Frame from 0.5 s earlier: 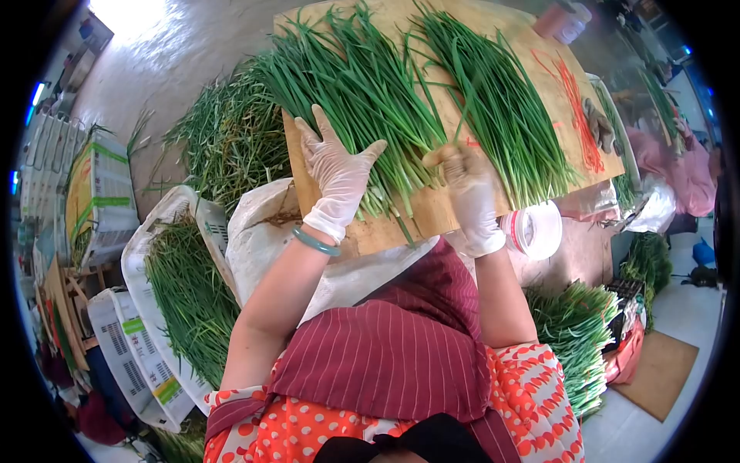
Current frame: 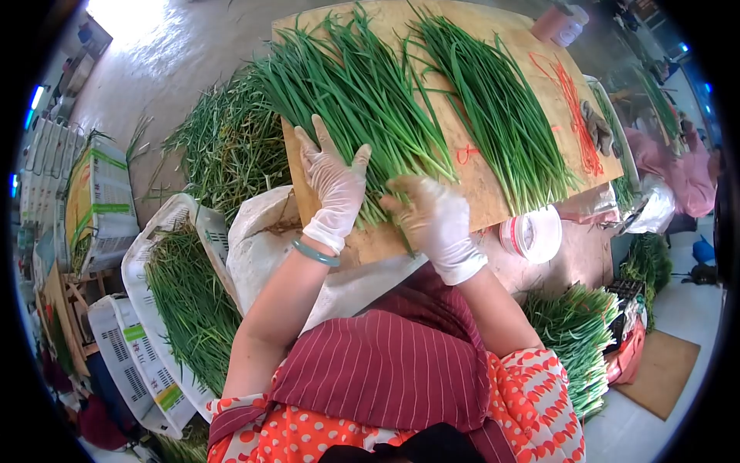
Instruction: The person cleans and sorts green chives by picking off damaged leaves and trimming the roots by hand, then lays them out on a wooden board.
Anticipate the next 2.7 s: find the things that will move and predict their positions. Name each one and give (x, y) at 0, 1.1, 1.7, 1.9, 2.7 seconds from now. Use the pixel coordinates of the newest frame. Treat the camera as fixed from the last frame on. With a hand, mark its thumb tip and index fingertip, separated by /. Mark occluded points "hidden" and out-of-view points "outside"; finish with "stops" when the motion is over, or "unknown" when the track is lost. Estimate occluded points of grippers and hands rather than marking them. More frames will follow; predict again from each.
single green chive leaf: (401, 226) (453, 198) hidden hidden hidden
left hand: (368, 152)/(313, 118) (313, 164)/(278, 138) (304, 164)/(276, 141) (304, 161)/(279, 142) (296, 162)/(283, 141)
right hand: (392, 195)/(398, 184) (497, 256)/(496, 255) (258, 38)/(291, 28) (320, 181)/(347, 167) (308, 158)/(315, 157)

